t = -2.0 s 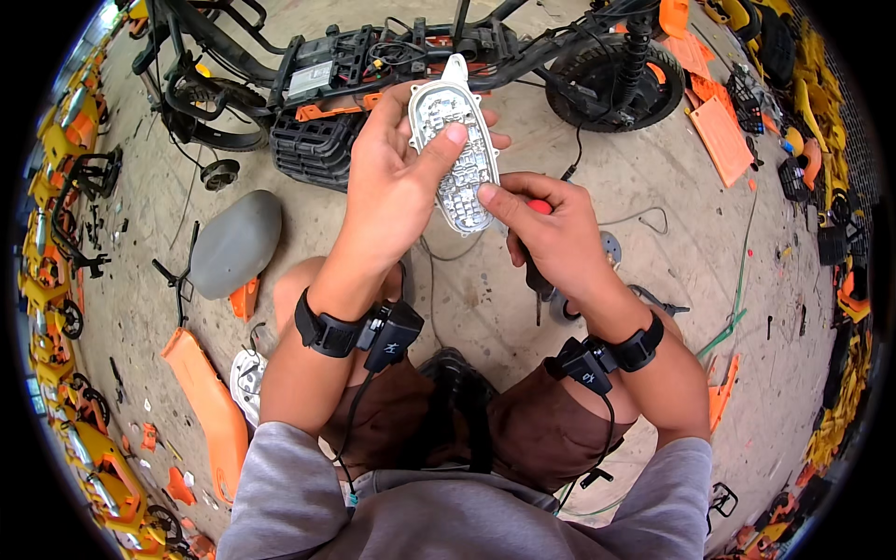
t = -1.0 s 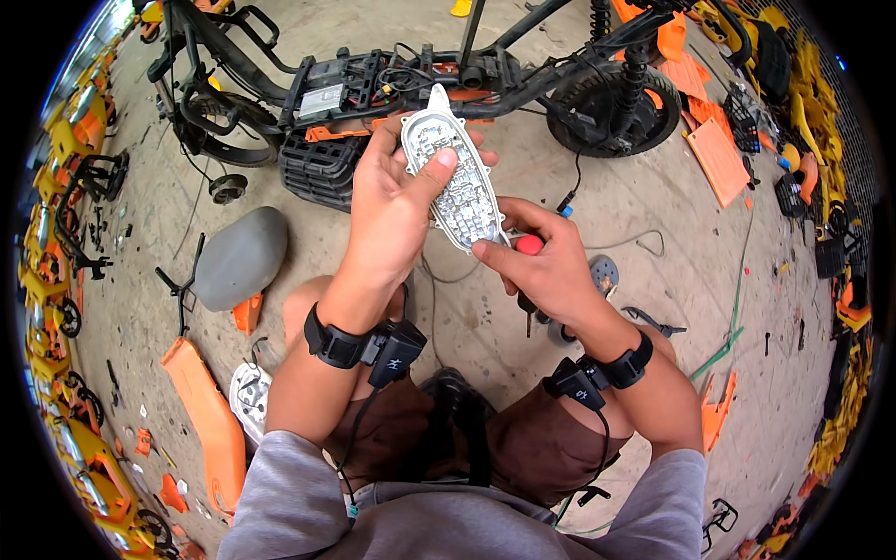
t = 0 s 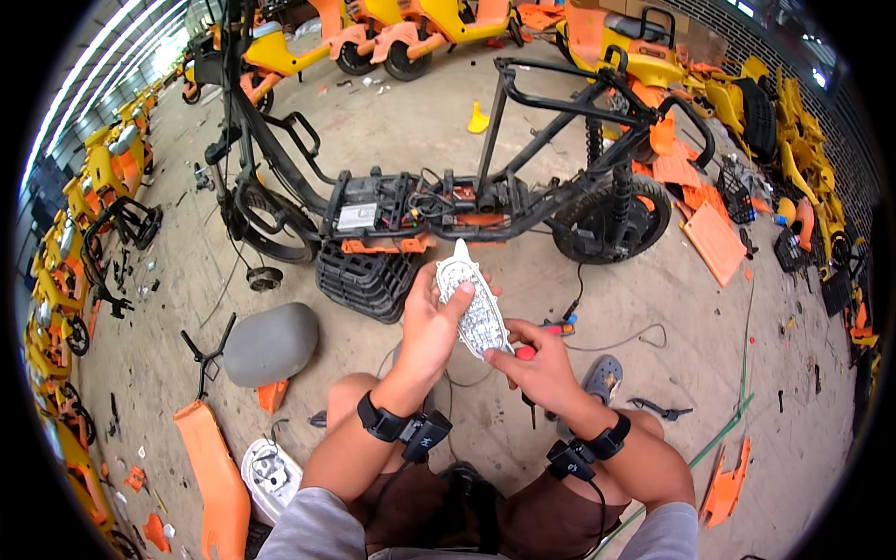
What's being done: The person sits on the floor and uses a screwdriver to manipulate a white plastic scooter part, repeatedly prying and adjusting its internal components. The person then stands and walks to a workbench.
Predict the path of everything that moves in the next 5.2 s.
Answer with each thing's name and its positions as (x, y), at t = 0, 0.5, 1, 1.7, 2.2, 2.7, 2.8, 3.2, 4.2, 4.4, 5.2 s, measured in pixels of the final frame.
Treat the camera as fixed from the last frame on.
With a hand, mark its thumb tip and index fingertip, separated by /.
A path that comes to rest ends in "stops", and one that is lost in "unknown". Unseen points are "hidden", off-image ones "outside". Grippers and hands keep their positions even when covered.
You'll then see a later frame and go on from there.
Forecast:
white oval plastic lamp housing: (472, 304) (479, 296) (483, 297) (476, 295) (493, 304) (496, 309) (498, 310) (501, 310) (493, 295) (490, 297) (477, 321)
chrome reflector insert with circuit board: (476, 312) (485, 297) (492, 285) (489, 283) (509, 294) (526, 276) (529, 276) (529, 275) (524, 304) (523, 305) (512, 305)
red and black screwdriver: (529, 381) (535, 374) (539, 373) (546, 369) (563, 354) (575, 351) (571, 353) (572, 351) (554, 372) stops
left hand: (469, 281)/(464, 263) (488, 291)/(472, 259) (493, 313)/(472, 257) (506, 317)/(470, 257) (521, 323)/(478, 257) (501, 321)/(478, 261) (500, 316)/(475, 260) (496, 312)/(476, 257) (492, 309)/(474, 256) (492, 308)/(471, 256) (468, 270)/(480, 277)
right hand: (487, 355)/(492, 327) (505, 337)/(515, 301) (518, 322)/(516, 306) (513, 325)/(512, 308) (522, 335)/(533, 306) (557, 302)/(552, 294) (563, 299)/(554, 290) (567, 295)/(559, 285) (530, 319)/(526, 303) (525, 326)/(525, 297) (525, 329)/(525, 309)

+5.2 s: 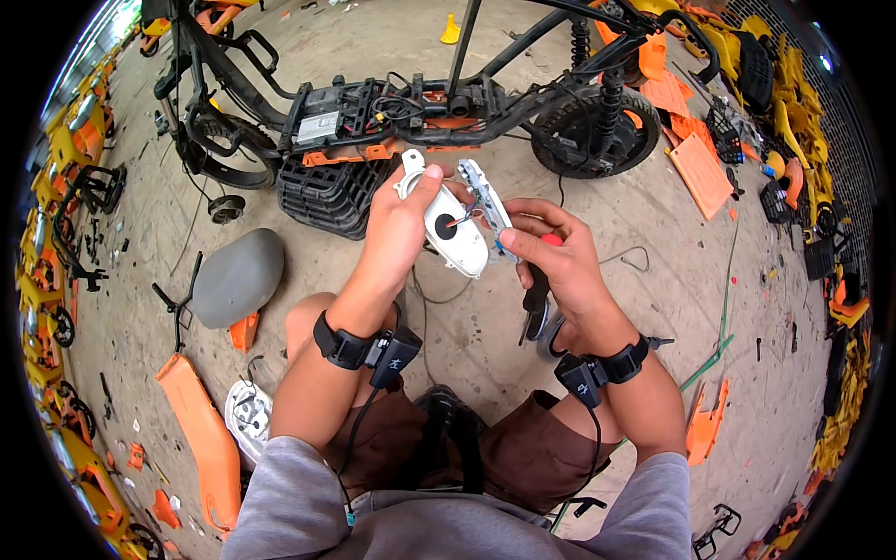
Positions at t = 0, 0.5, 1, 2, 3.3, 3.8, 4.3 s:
white oval plastic lamp housing: (448, 224) (447, 229) (448, 232) (438, 232) (453, 247) stops
chrome reflector insert with circuit board: (489, 204) (507, 190) (491, 193) (476, 222) (491, 235) (479, 233) (484, 233)
red and black screwdriver: (540, 283) (548, 277) (546, 276) (542, 269) (516, 292) (517, 283) (512, 293)
left hand: (437, 163)/(451, 173) (439, 163)/(451, 182) (408, 150)/(452, 181) (394, 151)/(438, 179) (427, 157)/(461, 203) (424, 156)/(460, 199) (415, 150)/(457, 195)
right hand: (505, 232)/(504, 210) (522, 219)/(521, 199) (507, 231)/(512, 208) (489, 267)/(497, 231) (485, 273)/(479, 213) (472, 286)/(473, 222) (483, 281)/(474, 217)

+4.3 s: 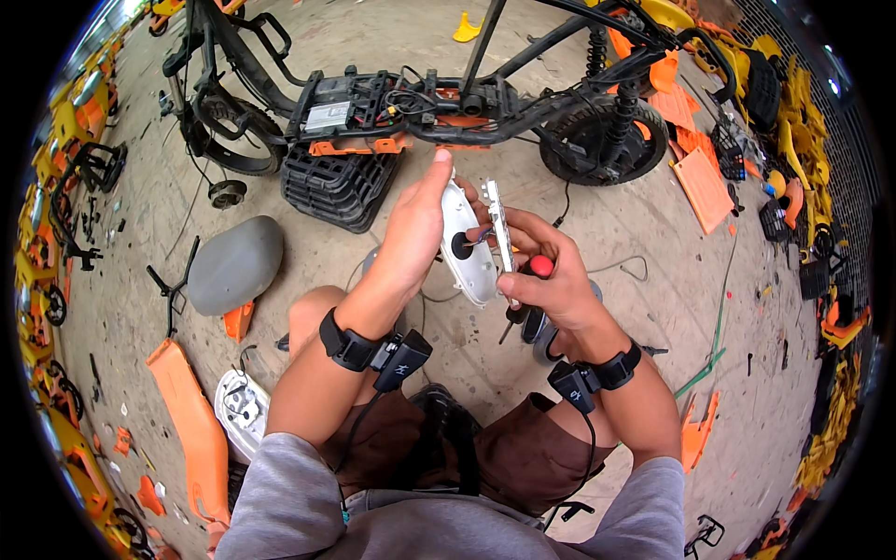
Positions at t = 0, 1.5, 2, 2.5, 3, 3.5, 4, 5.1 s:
white oval plastic lamp housing: (465, 244) (453, 243) (449, 243) (450, 237) (450, 239) (451, 240) (465, 246) (492, 222)
chrome reflector insert with circuit board: (500, 235) (477, 237) (475, 242) (470, 245) (470, 247) (470, 248) (480, 245) (524, 228)
red and black screwdriver: (525, 297) (524, 278) (524, 277) (518, 279) (517, 283) (518, 282) (524, 288) (536, 308)
left hand: (436, 147)/(474, 195) (425, 157)/(462, 194) (422, 157)/(460, 198) (422, 157)/(458, 196) (422, 157)/(457, 197) (427, 159)/(462, 197) (450, 164)/(477, 203) (501, 192)/(511, 204)
right hand: (498, 283)/(489, 218) (478, 286)/(487, 210) (476, 292)/(480, 212) (471, 298)/(475, 218) (470, 302)/(473, 219) (470, 300)/(477, 222) (480, 304)/(486, 230) (527, 245)/(514, 209)

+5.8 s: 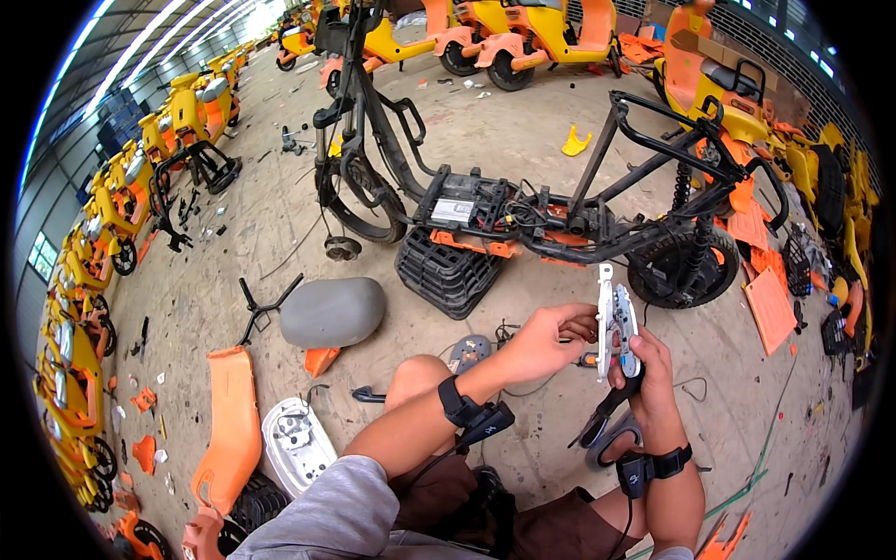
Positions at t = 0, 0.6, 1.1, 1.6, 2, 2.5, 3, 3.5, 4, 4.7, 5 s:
white oval plastic lamp housing: (605, 322) (590, 323) (578, 323) (572, 315) (570, 316) (576, 322) (582, 326) (584, 330) (578, 330) (579, 318) (583, 313)
chrome reflector insert with circuit board: (627, 330) (614, 330) (599, 328) (592, 322) (590, 326) (595, 327) (594, 329) (601, 329) (597, 325) stops
red and black screwdriver: (609, 405) (608, 406) (617, 385) (615, 370) (613, 369) (619, 372) (613, 398) (621, 400) (623, 398) (611, 397) (614, 365)
left hand: (588, 343)/(601, 312) (577, 340)/(583, 327) (559, 334)/(569, 325) (562, 331)/(567, 335) (556, 334)/(563, 341) (569, 329)/(571, 327) (570, 329)/(569, 326) (571, 333)/(566, 337) (563, 331)/(559, 338) (566, 335)/(566, 342) (587, 328)/(580, 330)
right hand: (636, 336)/(614, 325) (624, 332)/(603, 337) (594, 354)/(601, 316) (580, 360)/(605, 312) (579, 359)/(604, 312) (580, 360)/(605, 309) (595, 350)/(593, 317) (606, 346)/(596, 326) (598, 355)/(594, 327) (586, 348)/(597, 322) (575, 351)/(611, 311)

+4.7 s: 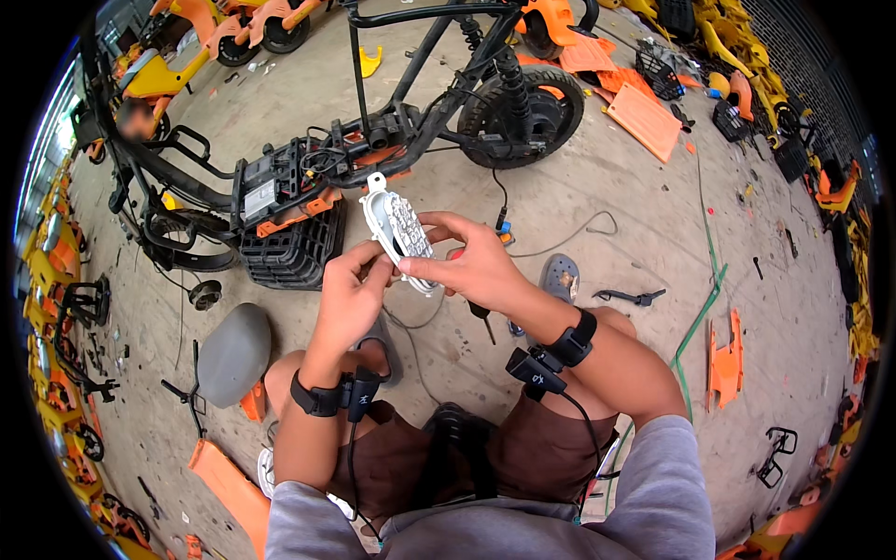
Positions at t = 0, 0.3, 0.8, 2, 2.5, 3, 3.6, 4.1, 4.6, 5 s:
white oval plastic lamp housing: (391, 237) (387, 230) (407, 254) (388, 242) (396, 244) (392, 246) (394, 248) (392, 249) (392, 251) (362, 243)
chrome reflector insert with circuit board: (410, 235) (407, 239) (412, 265) (393, 251) (399, 253) (397, 255) (398, 258) (397, 258) (398, 262) (369, 251)
red and black screwdriver: (475, 298) (455, 264) (476, 280) (475, 301) (476, 302) (475, 300) (474, 299) (472, 300) (463, 287) (463, 268)
left hand: (389, 261)/(396, 266) (400, 244)/(402, 247) (405, 256)/(414, 245) (394, 241)/(380, 215) (399, 246)/(385, 217) (392, 236)/(384, 225) (392, 241)/(388, 225) (394, 241)/(385, 229) (394, 240)/(389, 227) (363, 231)/(354, 217)
right hand: (405, 266)/(417, 228) (400, 275)/(419, 211) (417, 254)/(420, 241) (412, 275)/(416, 261) (412, 275)/(421, 268) (411, 274)/(421, 271) (410, 279)/(421, 268) (410, 279)/(416, 270) (415, 281)/(423, 270) (411, 241)/(423, 237)

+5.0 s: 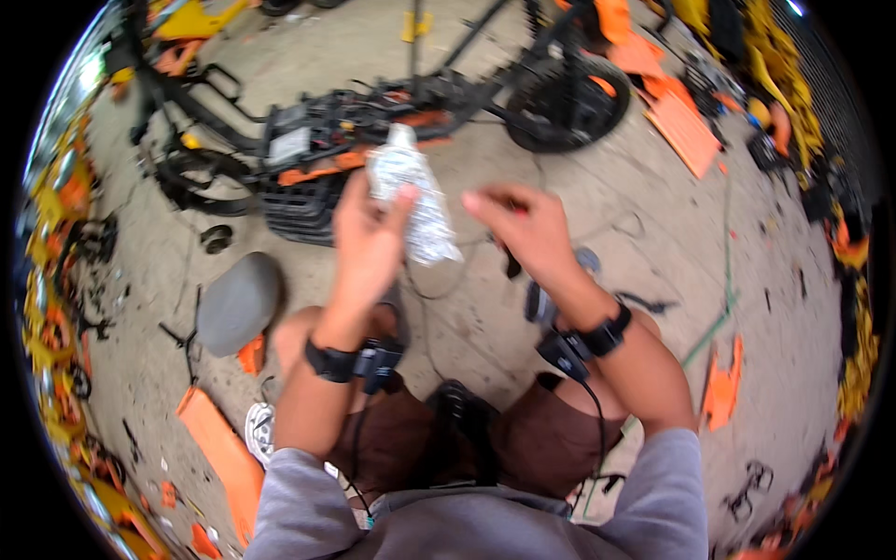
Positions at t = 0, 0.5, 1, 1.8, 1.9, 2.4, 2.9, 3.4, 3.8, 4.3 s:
white oval plastic lamp housing: (412, 200) (412, 215) (471, 202) (433, 191) (434, 192) (409, 185) (390, 187) (405, 198) (416, 189) (405, 193)
chrome reflector insert with circuit board: (417, 210) (415, 225) (477, 214) (439, 197) (441, 200) (416, 191) (396, 192) (411, 205) (422, 197) (411, 201)
red and black screwdriver: (514, 245) (521, 206) (445, 192) (401, 194) (401, 194) (386, 187) (377, 183) (385, 194) (391, 189) (381, 192)
left hand: (416, 187)/(406, 171) (409, 198)/(401, 180) (458, 187)/(470, 176) (424, 166)/(441, 164) (422, 167)/(436, 166) (387, 162)/(401, 154) (367, 163)/(381, 158) (387, 172)/(397, 161) (401, 166)/(415, 159) (389, 171)/(400, 161)
right hand: (467, 207)/(475, 205) (516, 205)/(521, 175) (507, 189)/(509, 175) (570, 524)/(576, 527) (611, 519)/(623, 520) (613, 507)/(628, 503) (587, 513)/(607, 507) (600, 500)/(621, 492) (603, 502)/(624, 491) (595, 496)/(609, 486)

